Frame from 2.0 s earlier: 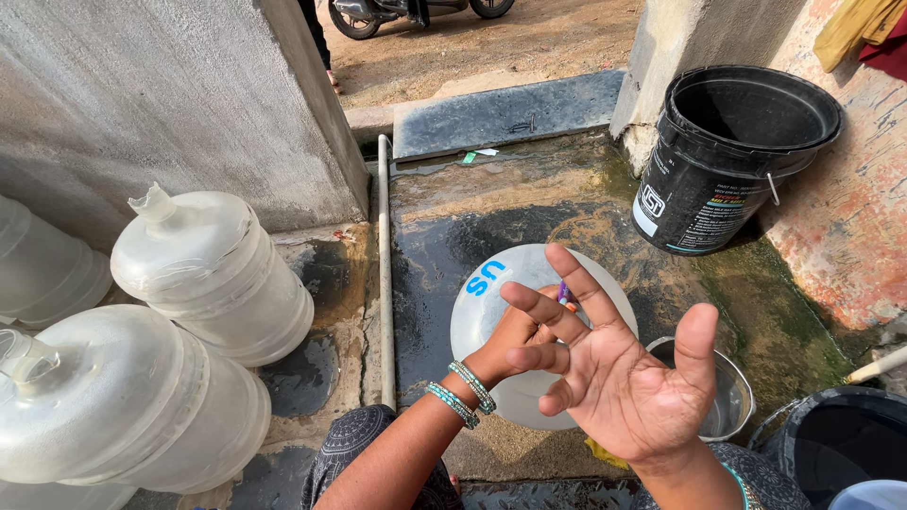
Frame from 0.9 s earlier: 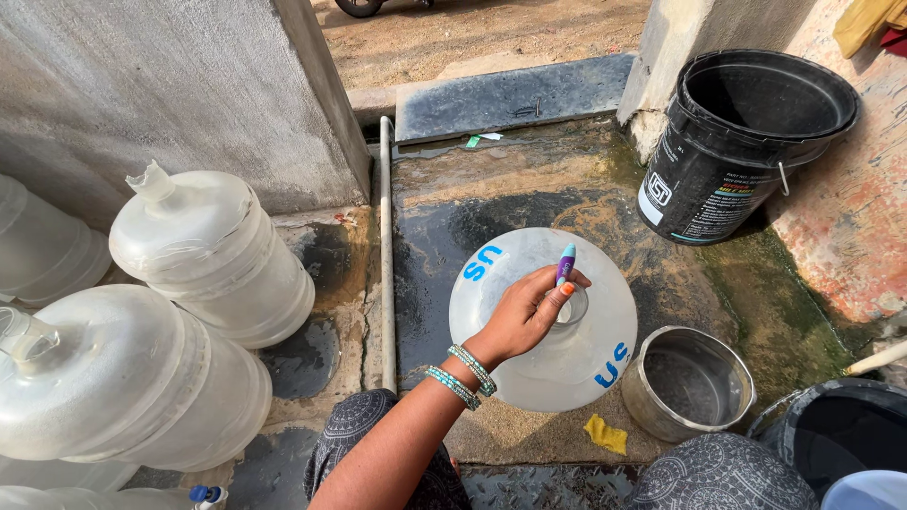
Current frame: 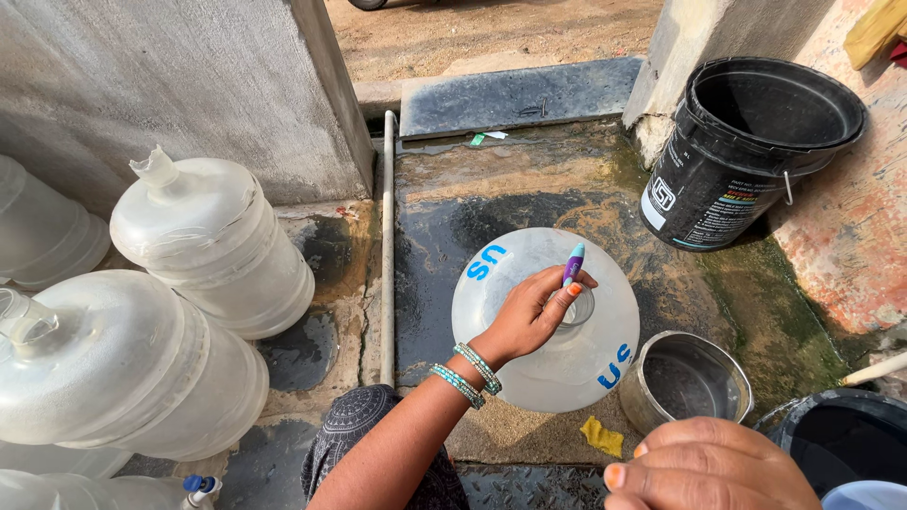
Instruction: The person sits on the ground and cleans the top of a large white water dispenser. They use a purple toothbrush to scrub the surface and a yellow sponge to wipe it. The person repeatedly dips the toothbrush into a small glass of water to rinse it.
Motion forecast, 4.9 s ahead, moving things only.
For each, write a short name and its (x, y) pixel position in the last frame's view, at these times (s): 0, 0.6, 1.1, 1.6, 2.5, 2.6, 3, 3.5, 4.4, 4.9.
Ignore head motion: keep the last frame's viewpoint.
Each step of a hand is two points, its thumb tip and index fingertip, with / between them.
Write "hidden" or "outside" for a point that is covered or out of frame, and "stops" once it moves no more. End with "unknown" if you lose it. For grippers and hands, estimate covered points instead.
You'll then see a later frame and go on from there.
large white water jug with blue US lettering: (546, 320) (546, 320) (548, 324) (549, 327) (545, 324) (546, 322) (542, 324) (533, 322) (526, 320) (524, 324)
purple and teal toothbrush: (572, 269) (574, 271) (581, 277) (583, 283) (575, 290) (574, 289) (570, 293) (551, 298) (578, 285) (557, 291)
left hand: (577, 287)/(589, 284) (578, 291)/(583, 277) (582, 300)/(593, 273) (587, 309)/(600, 282) (585, 322)/(587, 261) (584, 324)/(583, 254) (568, 322)/(581, 257) (386, 243)/(392, 126) (587, 342)/(573, 262) (587, 342)/(574, 270)
right hand: (622, 487)/(630, 461) (574, 264)/(572, 245) (587, 256)/(580, 244) (588, 264)/(588, 260) (578, 262)/(575, 264) (579, 262)/(572, 265) (576, 267)/(568, 268) (553, 281)/(553, 286) (602, 255)/(599, 253) (569, 265)/(568, 264)

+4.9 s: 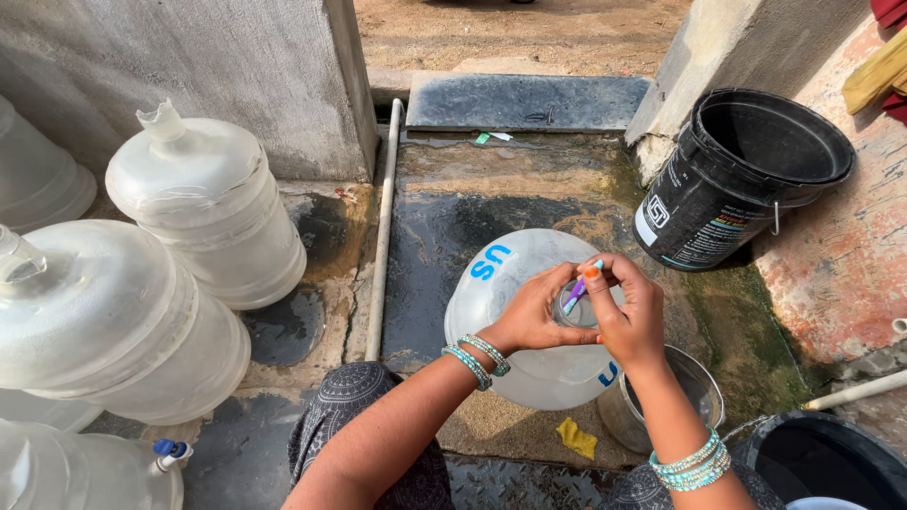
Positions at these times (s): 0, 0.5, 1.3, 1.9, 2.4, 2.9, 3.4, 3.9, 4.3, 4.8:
purple and teal toothbrush: (577, 290) (615, 283) (583, 290) (585, 288) (615, 278) (594, 288) (590, 288) (589, 288) (587, 287) (616, 285)
left hand: (599, 344)/(591, 273) (603, 335)/(581, 272) (598, 330)/(579, 276) (590, 319)/(576, 270) (592, 339)/(589, 283) (609, 338)/(597, 281) stops
right hand: (592, 266)/(590, 266) (654, 257)/(649, 254) (602, 270)/(591, 268) (605, 273)/(593, 271) (656, 252)/(643, 252) (616, 265)/(604, 266) (609, 267)/(598, 270) (609, 266)/(597, 269) (607, 266)/(596, 267) (655, 259)/(639, 262)

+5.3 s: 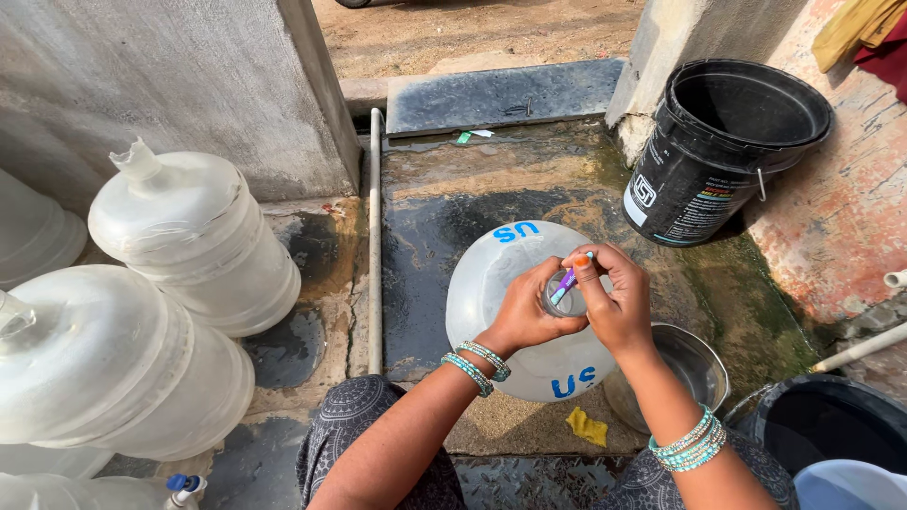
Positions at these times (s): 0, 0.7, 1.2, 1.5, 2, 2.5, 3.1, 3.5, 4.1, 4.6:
purple and teal toothbrush: (565, 283) (607, 277) (589, 269) (597, 280) (604, 276) (576, 285) (567, 306) (566, 292) (609, 281) (603, 275)
left hand: (583, 318)/(568, 277) (570, 328)/(571, 273) (602, 310)/(586, 264) (576, 312)/(563, 267) (583, 306)/(560, 260) (589, 302)/(570, 254) (579, 301)/(566, 257) (586, 299)/(566, 260) (594, 309)/(569, 263) (593, 312)/(569, 265)
right hand: (576, 256)/(568, 262) (659, 243)/(640, 247) (611, 241)/(600, 245) (640, 251)/(624, 255) (643, 254)/(629, 252) (570, 286)/(627, 250) (569, 303)/(570, 277) (568, 287)/(568, 263) (640, 256)/(631, 257) (635, 245)/(623, 252)

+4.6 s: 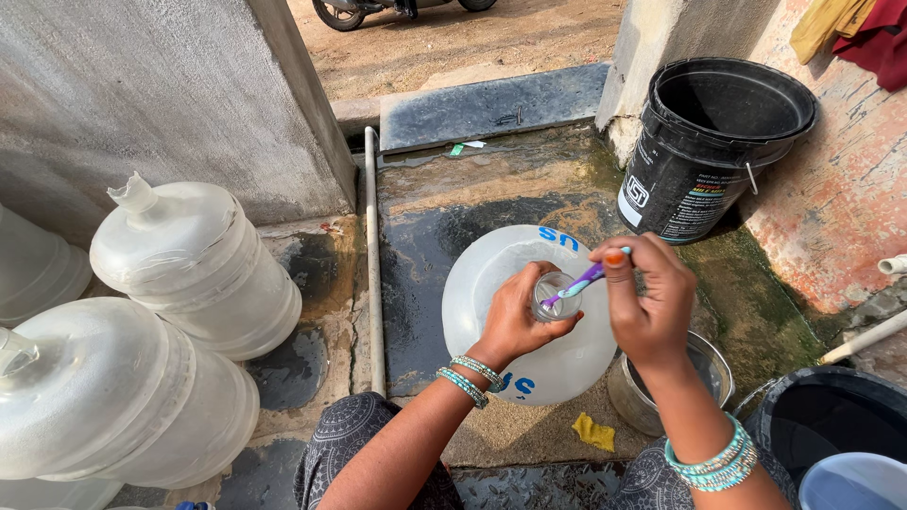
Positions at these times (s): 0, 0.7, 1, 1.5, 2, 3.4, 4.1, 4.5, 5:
large white water jug with blue US lettering: (531, 316) (529, 321) (533, 324) (524, 319) (517, 315) (500, 294) (510, 326) (499, 315) (485, 305)
purple and teal toothbrush: (584, 280) (591, 283) (554, 295) (543, 296) (544, 298) (644, 367) stops
yellow sponge: (594, 432) (594, 432) (594, 432) (594, 432) (594, 432) (570, 424) (587, 411) (591, 243) (486, 305)
left hand: (578, 318)/(553, 272) (571, 327)/(565, 273) (580, 341)/(574, 275) (570, 336)/(559, 289) (565, 330)/(558, 283) (535, 315)/(527, 272) (544, 329)/(529, 285) (529, 306)/(522, 265) (501, 266)/(486, 253)
right hand: (606, 250)/(597, 257) (620, 253)/(608, 259) (562, 264)/(561, 267) (558, 268)/(558, 274) (580, 274)/(578, 282) (572, 437)/(584, 410) (586, 390)/(586, 394) (623, 273)/(611, 233) (487, 359)/(497, 306)

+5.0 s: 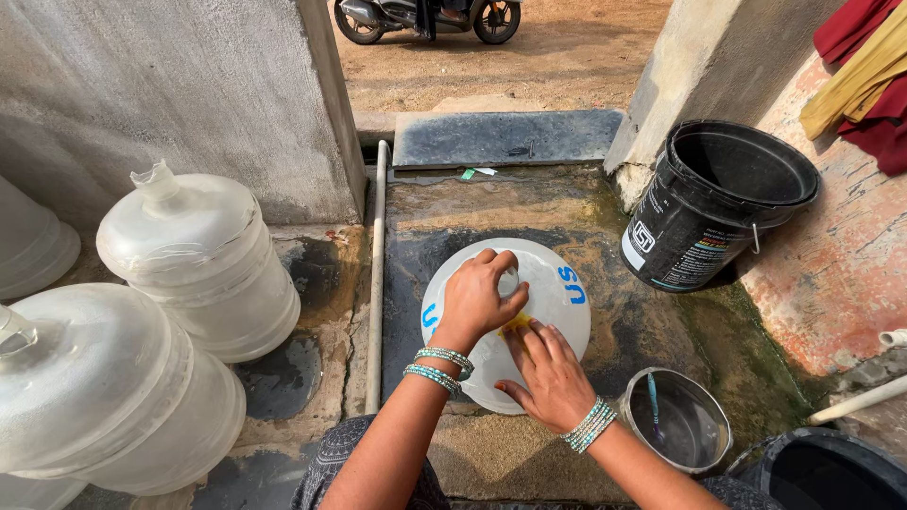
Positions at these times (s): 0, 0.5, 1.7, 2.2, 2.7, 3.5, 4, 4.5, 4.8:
large white water jug with blue US lettering: (506, 326) (529, 330) (520, 327) (513, 330) (522, 337) (504, 331) (506, 330) (505, 330) (500, 325)
yellow sponge: (516, 326) (586, 281) (501, 370) (547, 310) (545, 309) (511, 314) (529, 313) (545, 288) (555, 292)
left hand: (525, 288)/(511, 273) (518, 305)/(513, 285) (519, 291)/(506, 277) (527, 298)/(515, 278) (525, 282)/(516, 273) (491, 272)/(480, 266) (487, 268)/(478, 264) (496, 270)/(484, 266) (484, 263)/(475, 261)
right hand: (501, 381)/(515, 327) (543, 345)/(567, 282) (490, 440)/(479, 370) (524, 376)/(531, 307) (523, 373)/(538, 303) (505, 372)/(504, 309) (498, 386)/(507, 316) (536, 337)/(537, 287) (530, 350)/(544, 291)

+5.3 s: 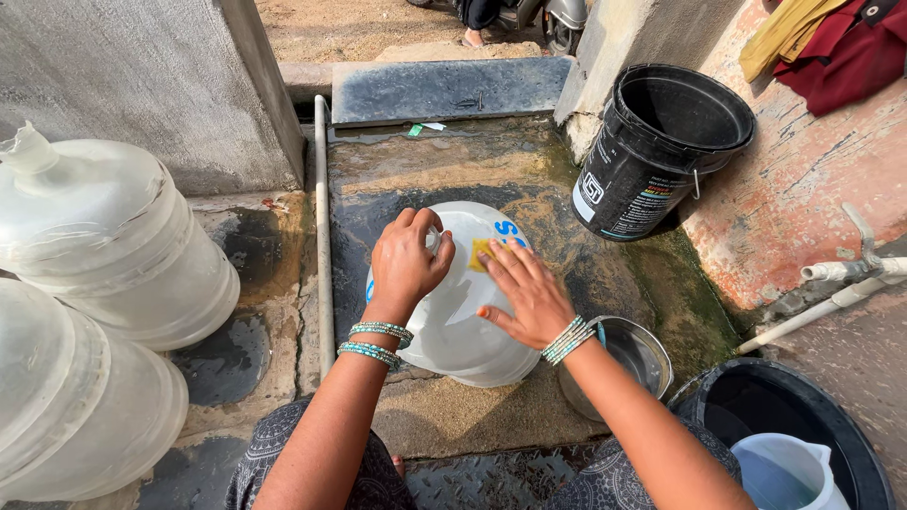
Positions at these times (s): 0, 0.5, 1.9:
yellow sponge: (483, 255) (471, 286) (461, 302)
right hand: (477, 314)/(481, 254) (453, 359)/(457, 285) (455, 384)/(445, 309)

